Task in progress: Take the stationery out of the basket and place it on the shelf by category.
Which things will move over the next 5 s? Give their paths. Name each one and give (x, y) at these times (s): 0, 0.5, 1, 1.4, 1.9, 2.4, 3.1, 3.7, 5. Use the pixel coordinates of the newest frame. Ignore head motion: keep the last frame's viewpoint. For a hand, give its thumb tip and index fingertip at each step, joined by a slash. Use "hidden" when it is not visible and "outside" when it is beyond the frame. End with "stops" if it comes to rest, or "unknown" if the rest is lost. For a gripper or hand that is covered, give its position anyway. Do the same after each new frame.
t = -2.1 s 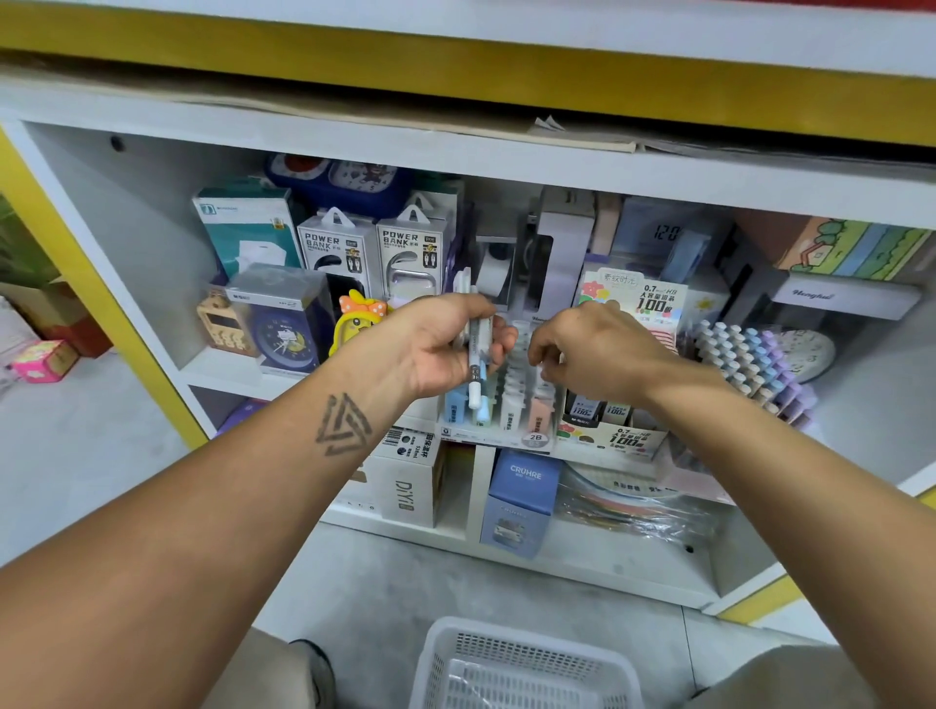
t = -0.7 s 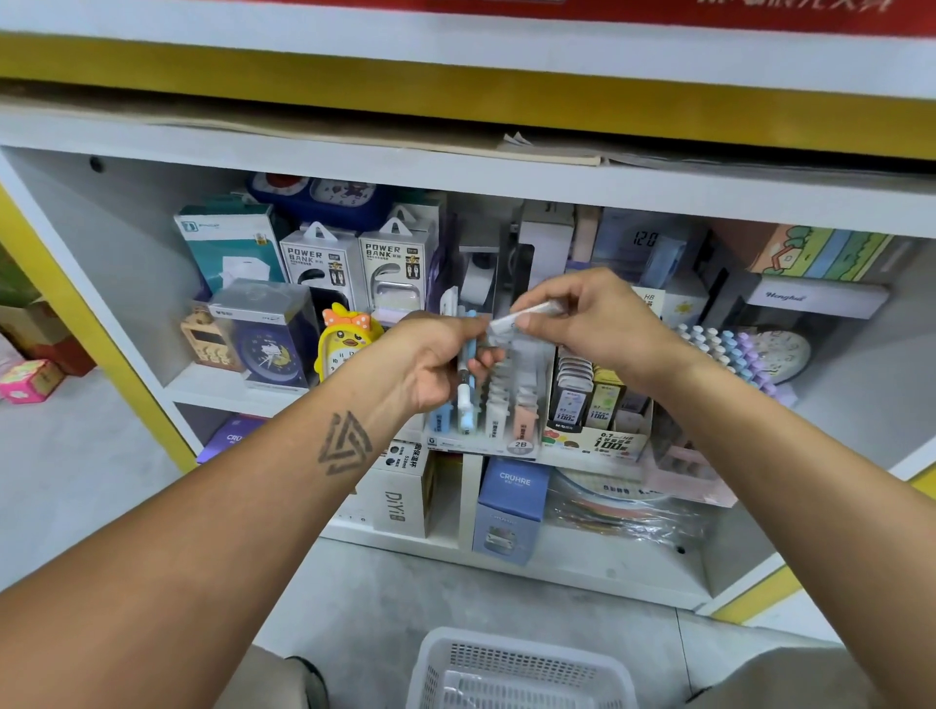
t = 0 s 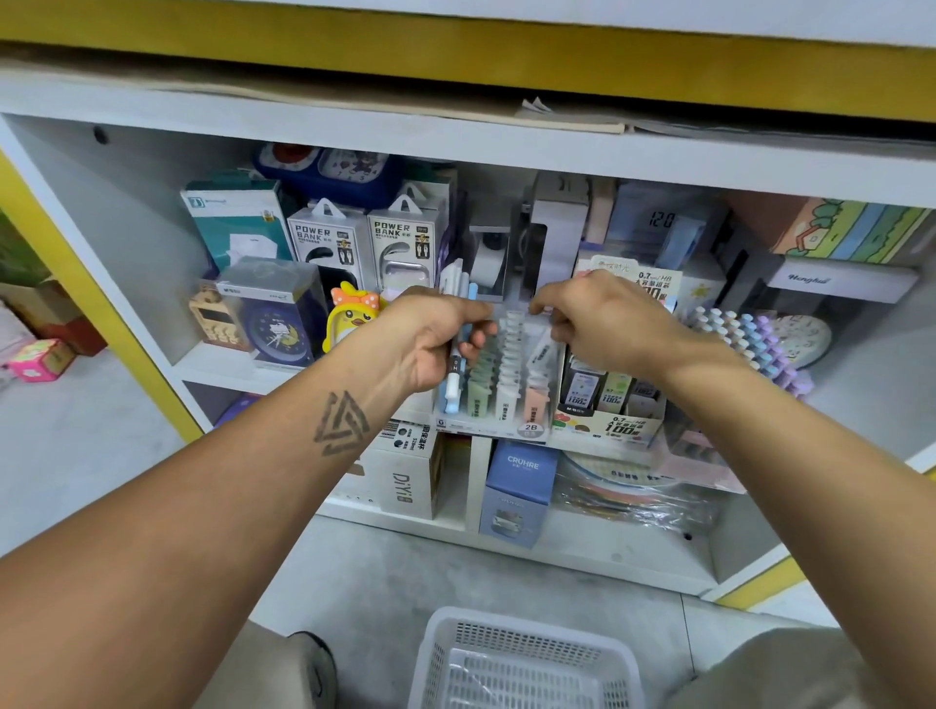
light blue pen: (465, 339) (459, 355) (468, 361) (479, 370) (465, 376) (450, 362) (453, 365) (448, 365) hidden
white and grey pen: (456, 345) (456, 348) (464, 354) (473, 371) (464, 360) (444, 347) (450, 347) (447, 348) hidden
white pencil lead case: hidden hidden hidden (502, 314) (526, 311) (547, 315) hidden hidden hidden
left hand: (486, 316)/(487, 319) (492, 322)/(490, 325) (506, 332)/(503, 331) (526, 357)/(525, 346) (518, 360)/(521, 353) (493, 332)/(493, 336) (490, 334)/(492, 334) (488, 336)/(491, 336) (510, 376)/(504, 363)
right hand: (564, 324)/(536, 317) (558, 348)/(539, 352) (551, 357)/(539, 367) (506, 314)/(496, 292) (539, 311)/(532, 282) (571, 304)/(548, 291) (551, 345)/(532, 343) (569, 342)/(546, 357) (509, 323)/(505, 313)

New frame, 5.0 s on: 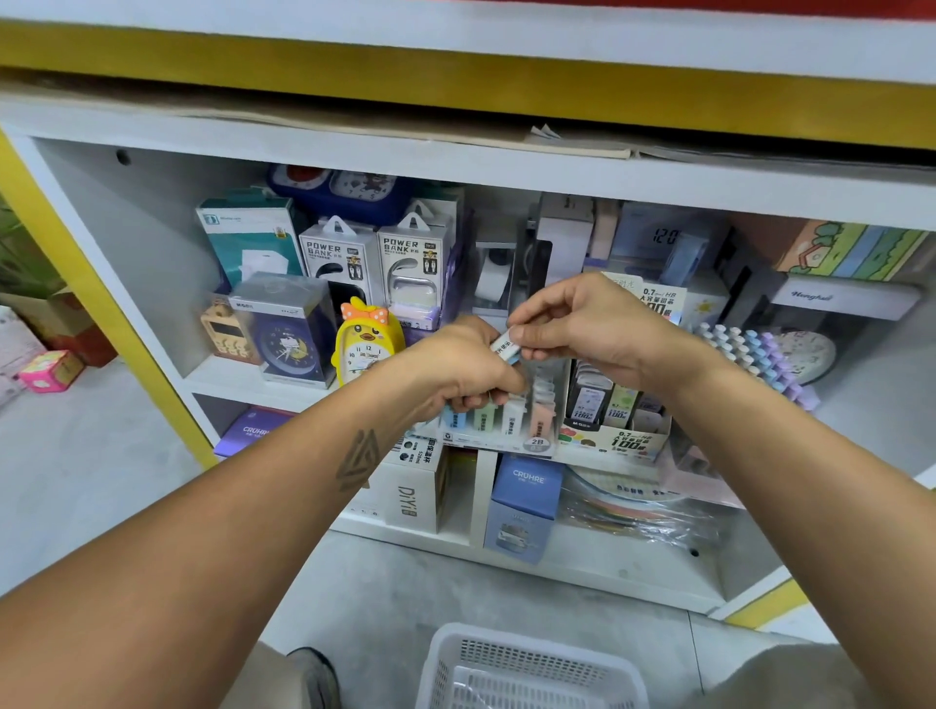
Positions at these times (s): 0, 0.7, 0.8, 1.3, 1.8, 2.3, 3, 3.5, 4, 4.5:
light blue pen: hidden (459, 351) (455, 334) (466, 367) (461, 362) (473, 325) (565, 319) (738, 383) (812, 396) (789, 433)
white and grey pen: hidden (451, 345) (445, 331) (459, 358) (445, 356) (445, 327) (461, 339) (624, 335) (745, 337) (754, 344)
white pencil lead case: (506, 348) (517, 345) (509, 314) (554, 334) hidden hidden hidden hidden hidden hidden
left hand: (518, 390)/(511, 378) (513, 327)/(501, 333) (495, 305)/(486, 312) (474, 337)/(486, 335) (472, 336)/(479, 335) (467, 303)/(467, 295) (474, 308)/(492, 314) (639, 311)/(637, 310) (708, 349)/(696, 337) (722, 359)/(701, 344)
right hand: (517, 339)/(513, 328) (533, 310)/(526, 305) (527, 318)/(520, 310) (574, 320)/(562, 319) (558, 351)/(542, 352) (499, 311)/(493, 316) (602, 283)/(592, 265) (747, 297)/(740, 298) (856, 343)/(857, 340) (799, 413)/(805, 408)

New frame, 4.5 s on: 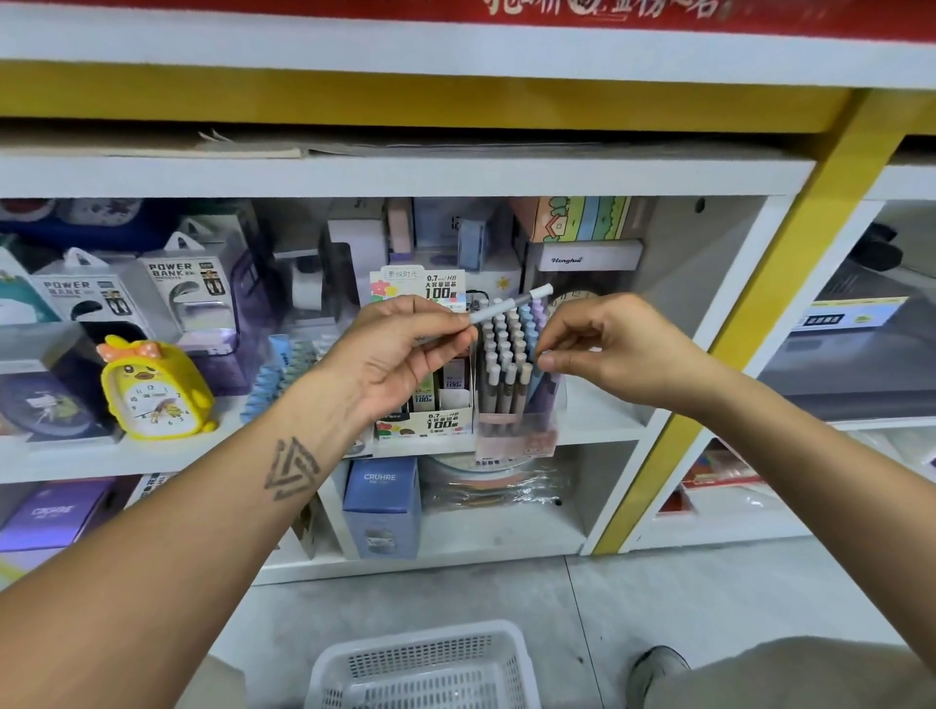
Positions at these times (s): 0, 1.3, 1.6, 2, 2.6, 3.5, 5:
white and grey pen: (490, 311) (491, 304) (517, 328) (512, 363) (508, 391) (508, 390) hidden
left hand: (463, 330)/(453, 320) (461, 329)/(450, 319) (496, 331)/(494, 323) (507, 359)/(519, 343) (515, 425)/(516, 341) (515, 419)/(515, 331) (335, 365)/(327, 302)
right hand: (540, 364)/(539, 360) (552, 317)/(537, 287) (579, 275)/(579, 263) (543, 335)/(548, 321) (525, 372)/(538, 367) (527, 374)/(543, 355) (364, 340)/(389, 278)

